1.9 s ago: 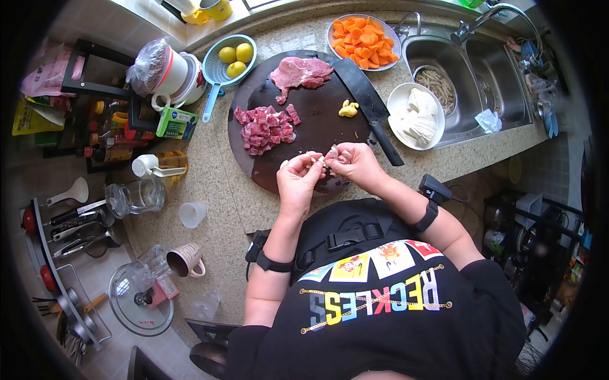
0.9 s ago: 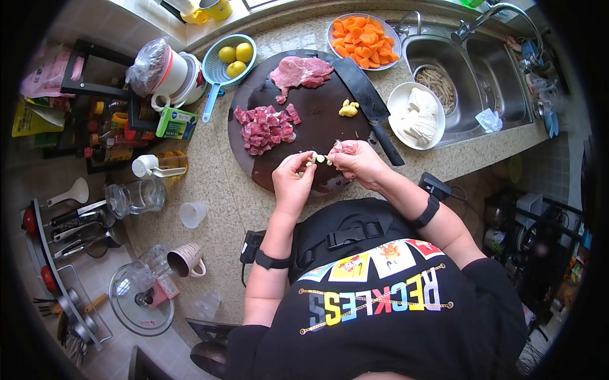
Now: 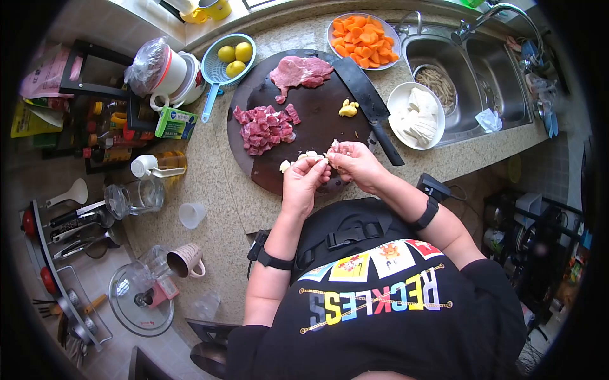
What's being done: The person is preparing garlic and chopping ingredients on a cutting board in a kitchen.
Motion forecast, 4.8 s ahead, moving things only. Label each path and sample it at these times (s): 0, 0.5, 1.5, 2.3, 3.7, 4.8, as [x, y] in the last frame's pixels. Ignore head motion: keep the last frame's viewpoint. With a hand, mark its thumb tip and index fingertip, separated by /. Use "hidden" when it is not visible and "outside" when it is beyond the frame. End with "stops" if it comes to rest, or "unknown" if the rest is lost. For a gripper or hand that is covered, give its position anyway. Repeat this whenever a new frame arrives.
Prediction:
garlic skins: [335, 147] [334, 148] [334, 153] [347, 139] [347, 149] [337, 149]
garlic clove: [324, 160] [319, 159] [317, 159] [300, 155] hidden hidden
garlic clove: [285, 166] [285, 166] [285, 166] hidden [323, 156] [322, 159]
left hand: [321, 160]/[324, 158] [311, 159]/[314, 155] [314, 159]/[316, 158] [303, 162]/[303, 152] [317, 147]/[319, 149] [318, 157]/[318, 154]
right hand: [331, 151]/[332, 155] [327, 156]/[331, 157] [323, 159]/[325, 156] [339, 145]/[342, 146] [350, 152]/[354, 151] [327, 156]/[329, 157]

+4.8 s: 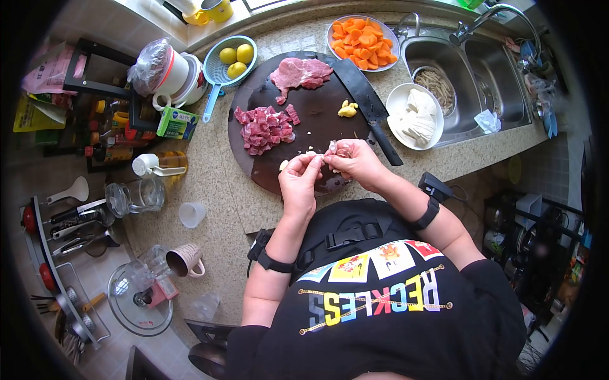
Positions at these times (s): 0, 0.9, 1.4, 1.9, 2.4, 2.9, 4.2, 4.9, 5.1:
garlic skins: [336, 148] [335, 147] [335, 147] [334, 147] [334, 148] [354, 145] [522, 193] [551, 189] [557, 184]
garlic clove: [321, 158] [320, 156] [321, 157] [322, 162] [320, 162] [300, 160] hidden hidden hidden
left hand: [317, 156]/[317, 153] [319, 155]/[319, 154] [321, 157]/[322, 156] [317, 160]/[317, 154] [318, 162]/[317, 156] [297, 162]/[296, 158] [508, 177]/[508, 175] [549, 175]/[549, 176] [553, 174]/[553, 175]
right hand: [326, 154]/[328, 156] [326, 155]/[329, 157] [327, 157]/[329, 158] [326, 156]/[328, 157] [326, 156]/[328, 158] [345, 150]/[347, 153] [524, 197]/[524, 198] [553, 188]/[553, 189] [558, 182]/[558, 182]

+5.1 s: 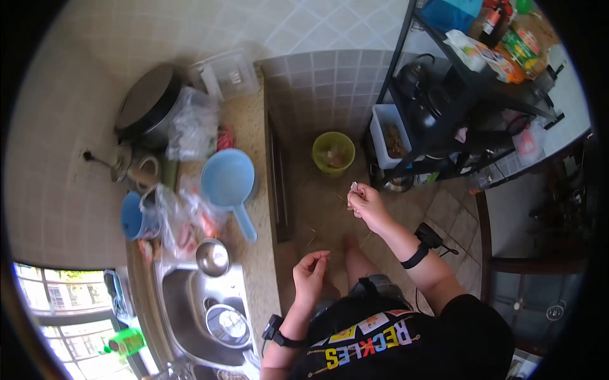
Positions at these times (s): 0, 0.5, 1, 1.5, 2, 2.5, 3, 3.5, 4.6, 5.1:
garlic skins: [354, 188] [330, 133] [326, 143] hidden hidden hidden hidden hidden hidden hidden
left hand: [324, 256]/[327, 252] [333, 194]/[334, 193] [329, 184]/[330, 184] [331, 174]/[332, 173] [293, 301]/[292, 295] outside outside outside [185, 354]/[185, 348] [197, 358]/[195, 357]
right hand: [349, 193]/[351, 196] [329, 133]/[330, 130] [334, 145]/[334, 141] [330, 110]/[324, 112] [259, 196]/[250, 201] outside [207, 364]/[207, 365] [210, 365]/[209, 365] [192, 351]/[186, 342] [195, 348]/[194, 348]

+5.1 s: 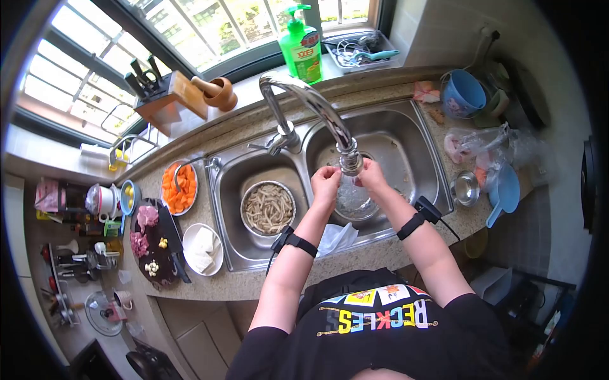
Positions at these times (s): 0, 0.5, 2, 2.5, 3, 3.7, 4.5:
left hand: [340, 171]/[339, 168] [334, 153]/[347, 153] [314, 216]/[301, 198] [291, 271]/[279, 258] [210, 331]/[205, 325] [164, 319]/[162, 315] [142, 272]/[139, 268]
right hand: [351, 166]/[349, 164] [347, 155]/[341, 153] [359, 201]/[357, 194] [345, 213]/[340, 202] [226, 328]/[222, 322] [171, 281]/[158, 264] [162, 272]/[153, 259]

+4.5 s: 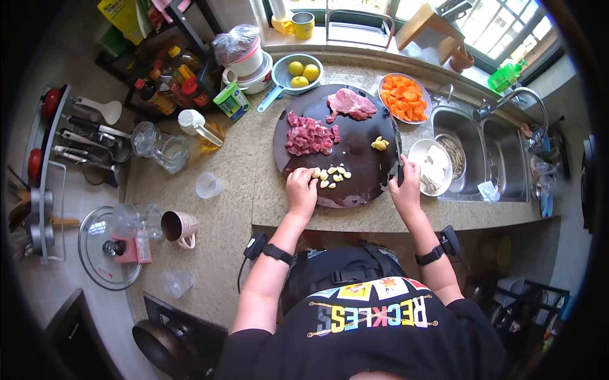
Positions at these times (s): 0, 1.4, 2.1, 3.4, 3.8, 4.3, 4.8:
black cleaver: [398, 150] [320, 180] [365, 170] [361, 185] [352, 184] [355, 177] [352, 189]
left hand: [314, 177]/[312, 168] [318, 180]/[318, 177] [350, 172]/[348, 167] [342, 177]/[345, 173] [339, 179]/[342, 174] [319, 172]/[320, 168] [325, 183]/[323, 178]
right hand: [397, 176]/[405, 153] [360, 198]/[359, 192] [391, 196]/[388, 186] [395, 206]/[397, 204] [383, 205]/[385, 202] [383, 201]/[382, 194] [382, 208]/[380, 200]

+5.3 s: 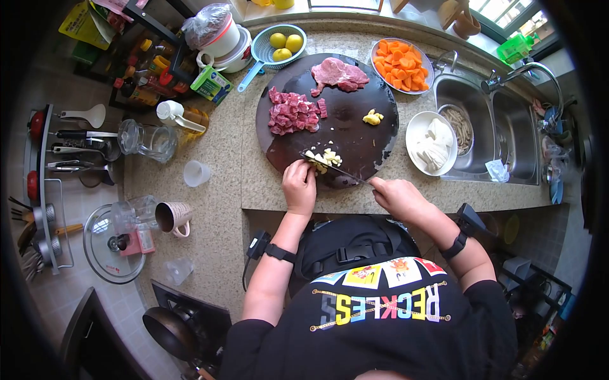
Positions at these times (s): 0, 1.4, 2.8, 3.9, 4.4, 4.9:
black cleaver: [335, 169] [329, 172] [355, 155] [332, 167] [335, 154] [363, 150]
pile of peeled garlic: [323, 160] [322, 160] [329, 156] [315, 160] [298, 155] [313, 145]
left hand: [312, 166]/[310, 163] [314, 175]/[312, 172] [327, 167]/[315, 145] [320, 166]/[308, 146] [324, 167]/[304, 146] [326, 144]/[319, 131]
right hand: [377, 190]/[378, 185] [368, 194]/[372, 190] [385, 186]/[389, 182] [360, 193]/[364, 187] [362, 185]/[363, 176] [386, 186]/[387, 178]

